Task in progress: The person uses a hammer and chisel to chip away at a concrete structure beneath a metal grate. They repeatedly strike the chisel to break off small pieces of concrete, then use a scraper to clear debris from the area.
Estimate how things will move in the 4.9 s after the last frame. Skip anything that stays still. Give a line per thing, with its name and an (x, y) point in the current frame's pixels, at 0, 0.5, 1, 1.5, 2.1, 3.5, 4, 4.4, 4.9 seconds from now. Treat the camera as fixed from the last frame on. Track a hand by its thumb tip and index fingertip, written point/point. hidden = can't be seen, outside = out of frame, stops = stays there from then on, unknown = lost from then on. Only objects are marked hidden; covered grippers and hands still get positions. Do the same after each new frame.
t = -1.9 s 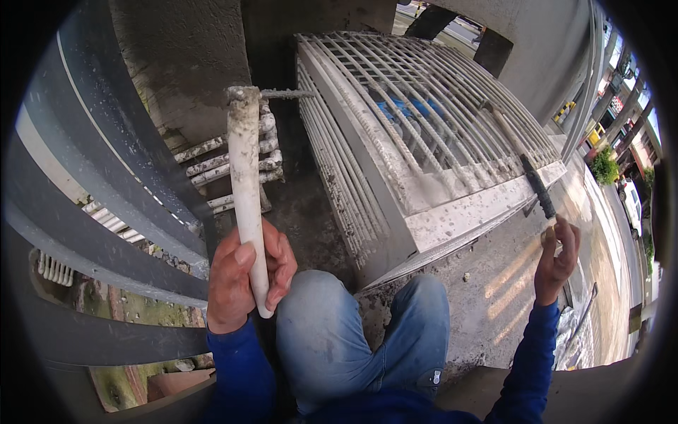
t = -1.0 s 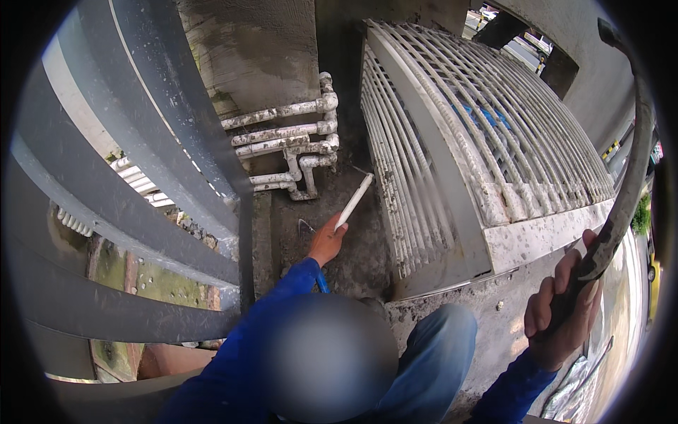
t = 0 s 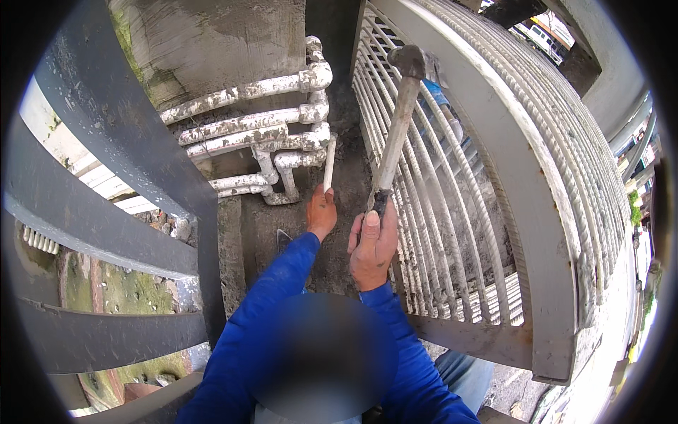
chisel with white pipe handle: (329, 165) (351, 178) (339, 134) (338, 136) (332, 133) (342, 164) hidden (647, 292) (643, 288)
claw hammer with black grip: (394, 143) (368, 175) (400, 116) (397, 106) (358, 106) (362, 236) (352, 228) (421, 15) (347, 126)
left hand: (329, 189)/(324, 186) (344, 203)/(347, 204) (339, 161)/(331, 155) (340, 162)/(335, 160) (333, 158)/(327, 155) (338, 205)/(330, 192) unknown
right hand: (372, 213)/(379, 193) (362, 215)/(359, 214) (377, 185)/(387, 161) (373, 167)/(381, 152) (354, 161)/(371, 141) (357, 275)/(368, 259) (347, 264)/(358, 248) (403, 104)/(422, 72) (355, 160)/(360, 145)

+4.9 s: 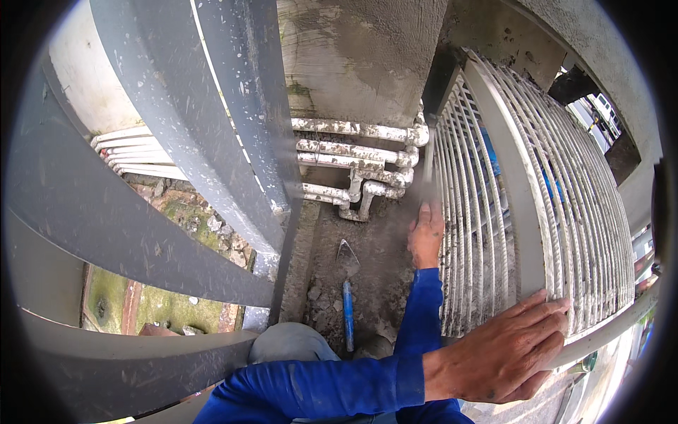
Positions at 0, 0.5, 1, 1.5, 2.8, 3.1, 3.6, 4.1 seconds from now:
chisel with white pipe handle: (604, 334) (611, 326) (612, 332) (606, 338) (421, 181) stops
claw hammer with black grip: (428, 175) (421, 183) (434, 188) (450, 160) (465, 158) (478, 159) (493, 156) (482, 139)
left hand: (538, 372)/(556, 334) (544, 369)/(561, 333) (548, 375)/(565, 337) (549, 380)/(566, 341) (421, 205)/(417, 206) (423, 206)/(417, 207) (421, 200)/(419, 200) (422, 197)/(418, 198)
right hand: (427, 203)/(432, 192) (427, 194)/(433, 185) (436, 202)/(444, 195) (441, 198)/(451, 189) (446, 213)/(457, 197) (447, 214)/(461, 198) (462, 210)/(476, 197) (460, 195)/(478, 176)

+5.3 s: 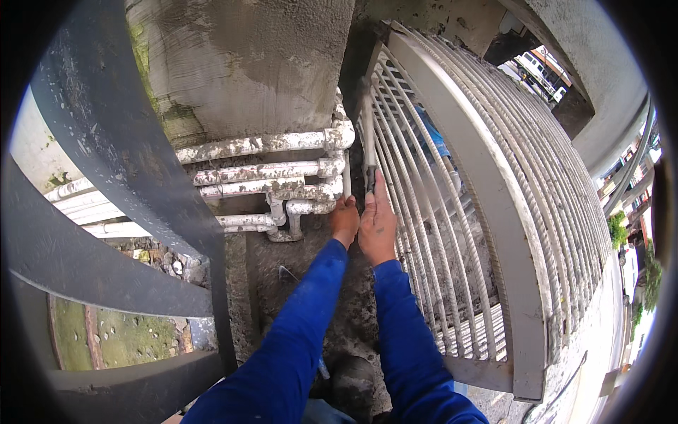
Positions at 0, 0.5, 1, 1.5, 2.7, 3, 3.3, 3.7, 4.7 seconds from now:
chisel with white pipe handle: (346, 175) (352, 178) (342, 220) (351, 172) (355, 170) (351, 165) (360, 171) (347, 171) (361, 168)
claw hammer with black grip: (369, 138) (391, 132) (385, 173) (394, 176) (419, 113) (362, 146) (394, 101) (368, 197) (362, 302)
left hand: (350, 196)/(343, 194) (356, 199)/(350, 196) (344, 248)/(339, 241) (350, 194)/(348, 196) (352, 184)/(351, 185) (359, 183)/(359, 179) (360, 184)/(363, 179) (344, 195)/(340, 187) (354, 188)/(360, 194)
right hand: (371, 195)/(382, 171) (383, 196)/(398, 173) (383, 235)/(393, 213) (386, 240)/(402, 217) (393, 182)/(409, 157) (372, 179)/(376, 165) (388, 163)/(403, 137) (360, 242)/(372, 223) (363, 348)/(371, 326)

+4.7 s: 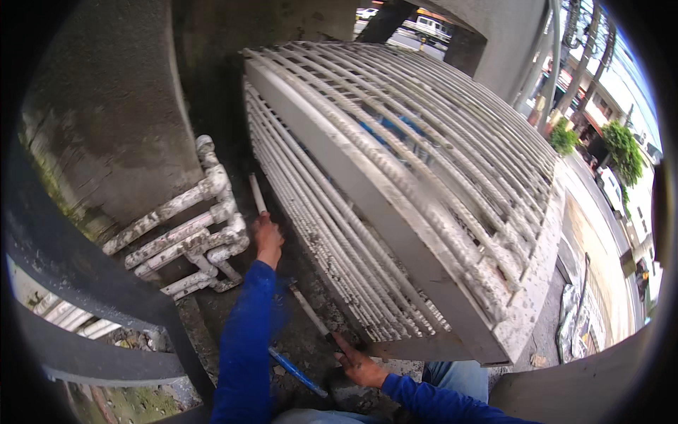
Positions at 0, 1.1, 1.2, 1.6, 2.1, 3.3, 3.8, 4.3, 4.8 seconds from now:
chisel with white pipe handle: (257, 195) (263, 244) (266, 243) (258, 273) (261, 281) (243, 204) (244, 196) (258, 192) (262, 193)
claw hammer with black grip: (312, 316) (307, 313) (312, 318) (303, 315) (310, 314) (250, 182) (236, 172) (248, 188) (260, 184)
left hand: (259, 216)/(268, 219) (266, 267)/(265, 265) (270, 268)/(266, 267) (266, 298)/(269, 298) (268, 307)/(272, 308) (244, 226)/(254, 226) (248, 218)/(256, 223) (263, 210)/(262, 212) (263, 205)/(273, 209)
right hand: (336, 357)/(334, 333) (337, 355)/(335, 331) (340, 356)/(338, 332) (329, 351)/(327, 329) (339, 353)/(336, 328) (263, 235)/(274, 206) (254, 217)/(259, 192) (267, 208)/(268, 187) (278, 212)/(278, 190)

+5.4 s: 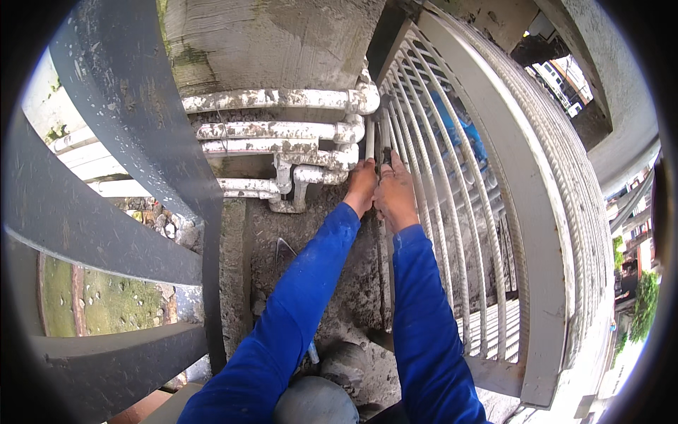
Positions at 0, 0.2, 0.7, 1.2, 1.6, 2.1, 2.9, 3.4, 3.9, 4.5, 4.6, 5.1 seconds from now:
chisel with white pipe handle: (371, 140) (378, 144) (377, 142) (352, 179) (377, 175) (370, 200) (362, 155) (356, 157) (360, 155) (358, 155) (350, 177) (371, 161)
claw hammer with black grip: (385, 132) (418, 96) (401, 110) (380, 164) (372, 290) (367, 290) (379, 239) (399, 151) (419, 134) (381, 147) (366, 173) (404, 168)
left hand: (376, 160)/(382, 166) (377, 162)/(381, 164) (377, 159)/(383, 162) (347, 198)/(352, 202) (365, 200)/(360, 203) (353, 231)/(347, 228) (357, 183)/(353, 187) (350, 184)/(354, 195) (355, 180)/(357, 188) (354, 178)/(354, 180) (346, 196)/(348, 200) (361, 184)/(355, 191)
right hand: (396, 169)/(404, 155) (415, 152)/(429, 126) (405, 153)/(413, 134) (379, 199)/(389, 185) (371, 341)/(379, 320) (367, 340)/(376, 318) (365, 297)/(374, 282) (381, 209)/(394, 196) (394, 194)/(408, 181) (378, 192)/(392, 177) (366, 213)/(376, 200) (386, 227)/(394, 213)

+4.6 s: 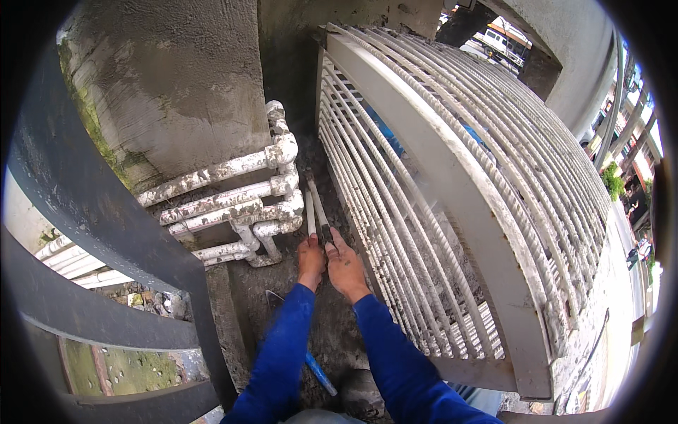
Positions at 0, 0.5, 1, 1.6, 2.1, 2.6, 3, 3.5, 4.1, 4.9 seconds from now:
chisel with white pipe handle: (310, 214) (324, 193) (319, 195) (314, 195) (309, 208) (331, 201) (331, 273) (322, 199) (301, 196) (297, 211)
claw hammer with black grip: (319, 208) (346, 194) (326, 193) (324, 187) (319, 211) (358, 290) (351, 287) (341, 284) (341, 216) (306, 214)
left hand: (312, 234)/(316, 236) (321, 218)/(319, 225) (315, 218)/(326, 225) (311, 217)/(320, 226) (304, 219)/(318, 227) (324, 231)/(328, 237) (327, 302)/(333, 310) (313, 232)/(312, 242) (303, 224)/(307, 232) (297, 229)/(305, 232)
right hand: (330, 246)/(338, 229) (345, 256)/(353, 238) (329, 231)/(341, 230) (332, 231)/(341, 223) (330, 253)/(338, 244) (362, 336)/(364, 331) (356, 327)/(360, 321) (344, 321)/(349, 315) (344, 285)/(341, 274) (315, 264)/(321, 260)

